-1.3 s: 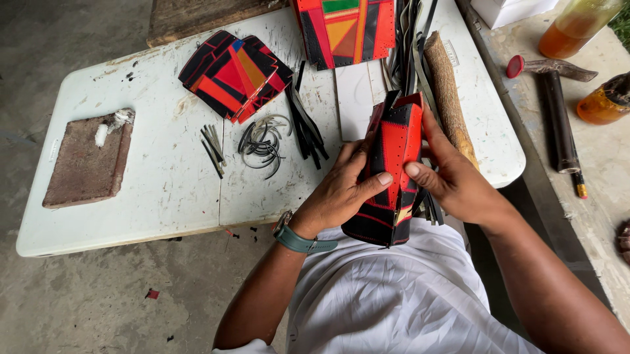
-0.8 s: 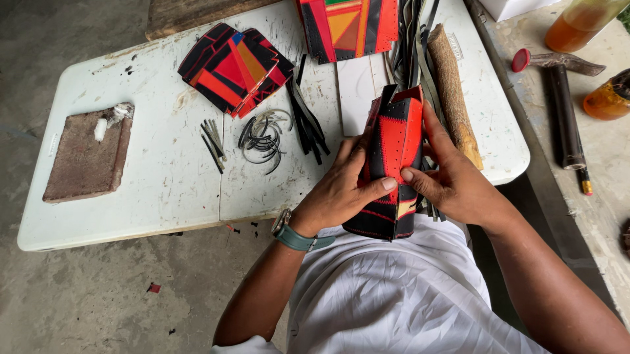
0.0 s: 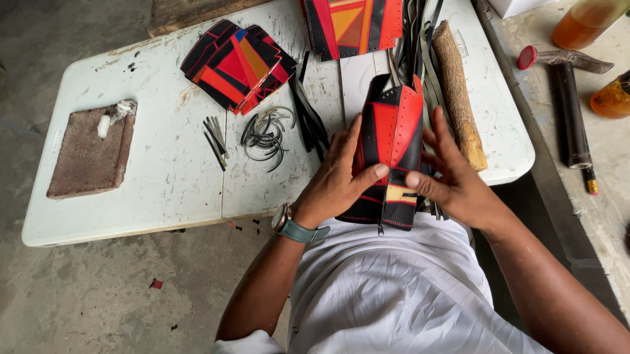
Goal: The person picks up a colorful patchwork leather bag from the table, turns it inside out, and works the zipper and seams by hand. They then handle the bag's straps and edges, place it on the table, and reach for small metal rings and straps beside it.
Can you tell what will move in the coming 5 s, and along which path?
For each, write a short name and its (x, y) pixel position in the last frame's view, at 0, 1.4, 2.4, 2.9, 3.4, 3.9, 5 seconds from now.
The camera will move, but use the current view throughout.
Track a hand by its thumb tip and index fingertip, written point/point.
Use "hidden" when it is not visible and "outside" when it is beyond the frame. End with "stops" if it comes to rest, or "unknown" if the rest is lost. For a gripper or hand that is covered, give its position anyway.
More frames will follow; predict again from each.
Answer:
red and black patchwork leather bag: (388, 152) (381, 87) (384, 179) (391, 191) (396, 167) (396, 170) (383, 136)
left hand: (387, 169)/(358, 112) (303, 103)/(317, 65) (385, 131)/(394, 120) (415, 139)/(407, 133) (401, 123)/(372, 119) (398, 131)/(387, 133) (379, 107)/(382, 96)
right hand: (403, 178)/(438, 109) (475, 164)/(520, 46) (414, 147)/(399, 92) (426, 146)/(395, 122) (412, 128)/(426, 123) (424, 121)/(413, 128) (380, 116)/(392, 69)

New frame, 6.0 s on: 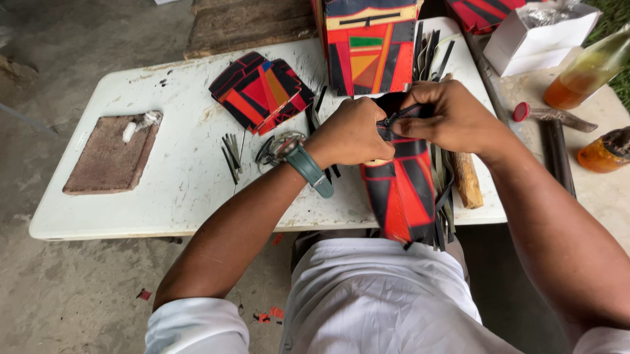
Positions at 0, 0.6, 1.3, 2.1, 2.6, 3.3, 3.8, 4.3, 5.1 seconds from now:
red and black patchwork leather bag: (401, 175) (391, 161) (405, 164) (391, 187) (397, 194) (398, 161) (394, 163) (382, 180) (382, 195)
left hand: (385, 150)/(371, 142) (303, 137)/(309, 131) (337, 221)/(344, 174) (395, 151)/(397, 154) (400, 163)/(395, 161) (394, 135)/(383, 133) (403, 203)/(408, 194) (386, 182)/(361, 146) (392, 203)/(389, 141)
right hand: (400, 132)/(400, 122) (461, 348)/(478, 274) (464, 133)/(457, 115) (430, 147)/(408, 103) (430, 165)/(437, 171) (431, 118)/(435, 86) (403, 174)/(435, 132) (398, 189)/(414, 145) (412, 201)/(428, 122)

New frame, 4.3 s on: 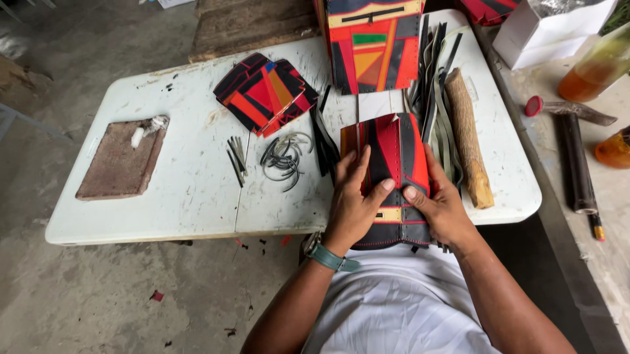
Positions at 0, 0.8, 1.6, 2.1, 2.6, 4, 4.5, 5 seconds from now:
red and black patchwork leather bag: (388, 180) (388, 196) (388, 203) (385, 206) (386, 208) stops
left hand: (392, 182)/(365, 145) (398, 203)/(393, 141) (388, 181)/(391, 128) (385, 169)/(369, 154) (391, 166)/(386, 160) (396, 169)/(390, 162) (397, 169)/(391, 165) (395, 172)/(387, 167)
right hand: (405, 188)/(421, 143) (419, 201)/(433, 120) (409, 201)/(421, 156) (422, 203)/(444, 188) (421, 172)/(425, 166) (417, 165)/(411, 166) (416, 168)/(412, 168) (412, 173)/(408, 170)

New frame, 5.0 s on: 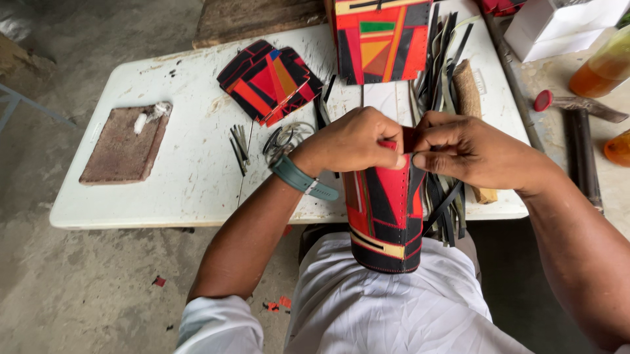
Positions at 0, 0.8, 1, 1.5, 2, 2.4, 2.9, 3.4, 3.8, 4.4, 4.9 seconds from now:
red and black patchwork leather bag: (385, 203) (385, 203) (385, 205) (384, 202) (395, 180) (396, 156) (378, 167) (372, 169) (383, 177) (373, 171) (407, 138)
left hand: (400, 165)/(392, 159) (395, 174)/(395, 161) (392, 174)/(392, 159) (394, 172)/(392, 158) (393, 154)/(377, 133) (402, 196)/(394, 164) (361, 209)/(364, 181) (363, 199)/(357, 181) (389, 208)/(388, 197) (393, 219)/(392, 205) (410, 253)/(404, 222)
right hand: (418, 167)/(414, 163) (414, 177)/(408, 169) (415, 176)/(407, 169) (411, 177)/(404, 166) (424, 139)/(420, 92) (407, 197)/(440, 143) (392, 207)/(413, 165) (383, 209)/(407, 164) (399, 192)/(398, 180) (416, 171)/(403, 164) (434, 157)/(426, 148)

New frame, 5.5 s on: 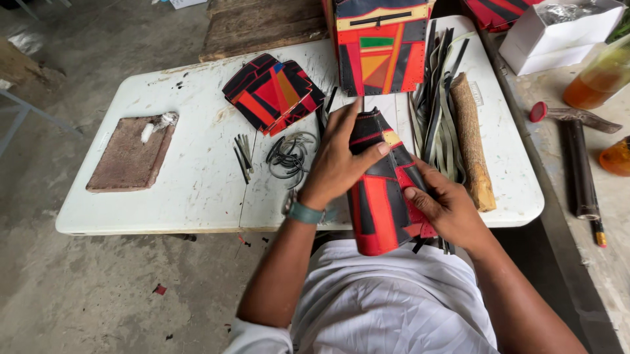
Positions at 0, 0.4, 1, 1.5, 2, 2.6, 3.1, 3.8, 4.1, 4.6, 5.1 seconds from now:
red and black patchwork leather bag: (384, 184) (417, 127) (285, 182) (359, 128) (413, 128) (414, 134) (414, 134) (414, 134) (414, 134) (414, 131) (422, 169)
thin dark leather strip: hidden hidden hidden hidden hidden (283, 125) (313, 135) (404, 207) (414, 198) (403, 180) hidden
left hand: (380, 148)/(354, 103) (344, 129)/(309, 86) (215, 164)/(258, 150) (274, 102)/(281, 86) (234, 166)/(233, 163) (281, 133)/(282, 131) (302, 146)/(302, 144) (286, 156)/(279, 152) (314, 151)/(292, 139) (375, 86)/(371, 100) (351, 108)/(377, 95)
right hand: (409, 190)/(412, 159) (445, 142)/(454, 111) (306, 169)/(293, 134) (390, 121)/(395, 82) (444, 120)/(444, 101) (439, 119)/(447, 117) (327, 133)/(331, 129) (414, 199)/(408, 177) (424, 186)/(420, 171) (413, 154)/(408, 147) (423, 167)/(425, 152)

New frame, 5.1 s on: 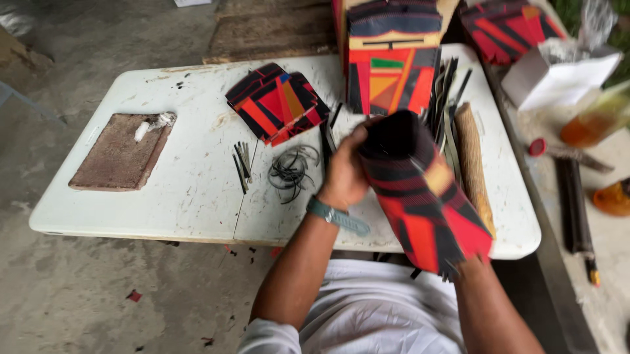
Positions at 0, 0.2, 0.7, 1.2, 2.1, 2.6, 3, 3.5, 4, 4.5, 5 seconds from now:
red and black patchwork leather bag: (423, 195) (469, 213) (495, 236) (426, 208) (432, 269) (428, 285) (443, 235) (472, 261) (373, 221) (375, 194) (354, 184)
left hand: (359, 128)/(385, 118) (395, 169)/(432, 126) (434, 174)/(425, 190) (361, 159)/(367, 171) (381, 245)/(407, 232) (375, 239)/(386, 230) (386, 204)/(375, 200) (411, 221)/(405, 216) (342, 158)/(352, 164) (333, 128)/(347, 129) (287, 158)/(306, 151)
right hand: (423, 192)/(426, 177) (455, 206)/(462, 190) (451, 216)/(453, 199) (433, 213)/(432, 198) (428, 253)/(426, 238) (426, 250)/(425, 235) (433, 228)/(432, 213) (447, 234)/(444, 217) (444, 241)/(433, 214) (409, 214)/(406, 191) (379, 201)/(373, 190)

